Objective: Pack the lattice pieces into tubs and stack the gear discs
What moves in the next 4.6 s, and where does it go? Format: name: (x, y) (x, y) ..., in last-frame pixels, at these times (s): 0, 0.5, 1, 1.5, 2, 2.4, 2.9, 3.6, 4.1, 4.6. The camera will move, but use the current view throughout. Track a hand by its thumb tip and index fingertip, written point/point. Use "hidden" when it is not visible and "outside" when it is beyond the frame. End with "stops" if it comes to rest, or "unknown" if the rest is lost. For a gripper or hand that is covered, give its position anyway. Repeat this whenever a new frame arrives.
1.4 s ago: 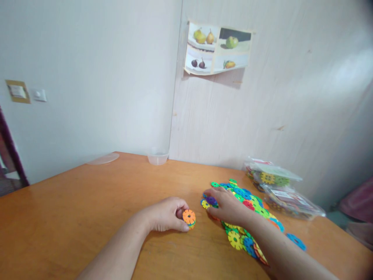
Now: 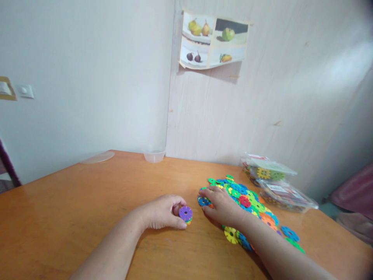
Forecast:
blue gear disc: (203, 201) (190, 204) (186, 212) (186, 212) hidden hidden hidden hidden hidden hidden
yellow gear disc: hidden (202, 203) (203, 201) (197, 201) (186, 211) (186, 211) (186, 211) (186, 211) hidden hidden
blue gear disc: hidden hidden hidden (203, 202) (203, 202) (203, 202) (202, 205) (201, 205) (186, 208) (186, 210)
right hand: (207, 207)/(200, 197) (192, 213)/(190, 195) (208, 207)/(200, 194) (201, 206)/(197, 192) (203, 201)/(200, 191) (205, 204)/(201, 198) (204, 208)/(200, 198) (204, 212)/(205, 203) (194, 205)/(195, 203) (217, 218)/(212, 207)

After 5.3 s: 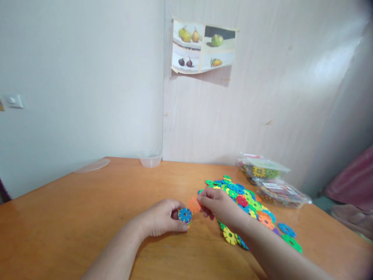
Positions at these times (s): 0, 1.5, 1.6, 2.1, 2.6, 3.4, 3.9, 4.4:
orange gear disc: (195, 205) (184, 215) (184, 215) hidden hidden hidden hidden hidden
lime green gear disc: hidden (204, 202) (196, 206) (183, 213) (183, 213) (183, 213) (183, 213) hidden
left hand: (188, 230)/(183, 223) (187, 230)/(185, 223) (188, 230)/(185, 223) (187, 230)/(183, 222) (189, 228)/(185, 220) (190, 226)/(187, 217) (177, 192)/(172, 189) (216, 154)/(206, 158)
right hand: (199, 200)/(201, 205) (206, 199)/(207, 204) (200, 203)/(201, 205) (188, 210)/(190, 211) (191, 209)/(191, 209) (216, 207)/(213, 207) (226, 198)/(223, 199) (285, 166)/(283, 168)

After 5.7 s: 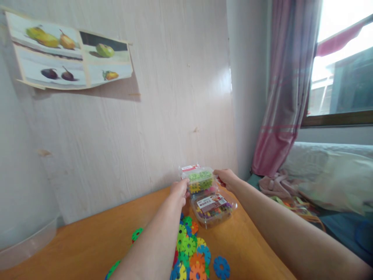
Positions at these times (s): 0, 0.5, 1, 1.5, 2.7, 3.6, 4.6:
clear lidded tub of green lattice pieces: (199, 180) (196, 182) (200, 201) (208, 238) (290, 266) (288, 273) (285, 271)
left hand: (188, 178)/(188, 180) (181, 180)/(181, 181) (177, 189)/(178, 190) (185, 204)/(188, 206) outside/(269, 250) (268, 279)/(254, 270) outside

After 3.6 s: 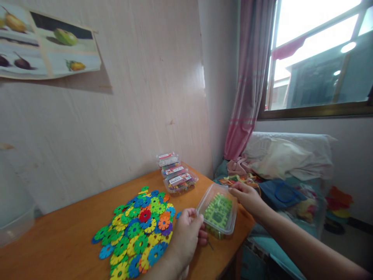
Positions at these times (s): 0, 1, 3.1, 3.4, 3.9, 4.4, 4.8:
clear lidded tub of green lattice pieces: (218, 212) (216, 211) (172, 167) stops
left hand: (202, 214)/(199, 214) (204, 217)/(201, 222) (160, 162)/(161, 164) (158, 163)/(157, 167) (123, 174)/(122, 178) outside outside
right hand: (230, 190)/(232, 193) (227, 191)/(232, 194) (185, 157)/(185, 159) (187, 156)/(188, 160) (183, 169)/(185, 175) (126, 214)/(130, 220) (97, 251)/(100, 255)

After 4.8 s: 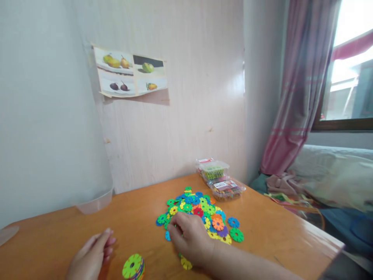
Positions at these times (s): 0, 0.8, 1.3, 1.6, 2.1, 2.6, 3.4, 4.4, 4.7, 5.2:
green gear disc: hidden hidden hidden hidden (185, 235) (184, 235) (162, 242) (132, 267) stops
green gear disc: hidden hidden hidden hidden hidden hidden hidden (178, 222) (177, 224) (141, 256)
left hand: (115, 231)/(112, 236) (131, 233)/(129, 242) (136, 243)/(137, 245) (136, 275)/(143, 243) outside/(144, 254) outside/(143, 272) outside/(142, 272) stops
right hand: (172, 228)/(174, 233) (177, 235)/(178, 241) (187, 230)/(187, 231) (184, 242)/(191, 235) (186, 240)/(190, 235) (186, 240)/(189, 235) (164, 251)/(168, 241) (174, 234)/(178, 226) (177, 234)/(179, 227) (144, 265)/(145, 253)

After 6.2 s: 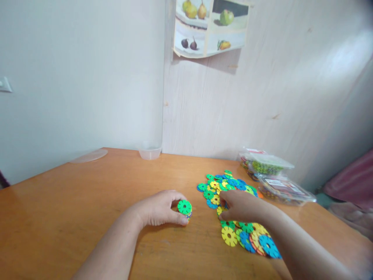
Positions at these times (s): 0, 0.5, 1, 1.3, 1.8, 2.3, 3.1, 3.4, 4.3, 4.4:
yellow gear disc: (221, 212) (221, 211) (222, 206) (212, 204) (190, 200) (185, 206) (185, 206) (185, 206) hidden hidden
yellow gear disc: (229, 236) (229, 236) (229, 236) (229, 236) (229, 236) (229, 236) (229, 236) (225, 240) (184, 205) (183, 206)
right hand: (225, 218)/(224, 209) (224, 217)/(226, 209) (228, 212)/(223, 206) (229, 198)/(231, 202) (197, 197)/(202, 203) (203, 195)/(207, 200) (223, 227)/(223, 216) (234, 251)/(231, 236) (189, 197)/(195, 201) (188, 198)/(194, 202)

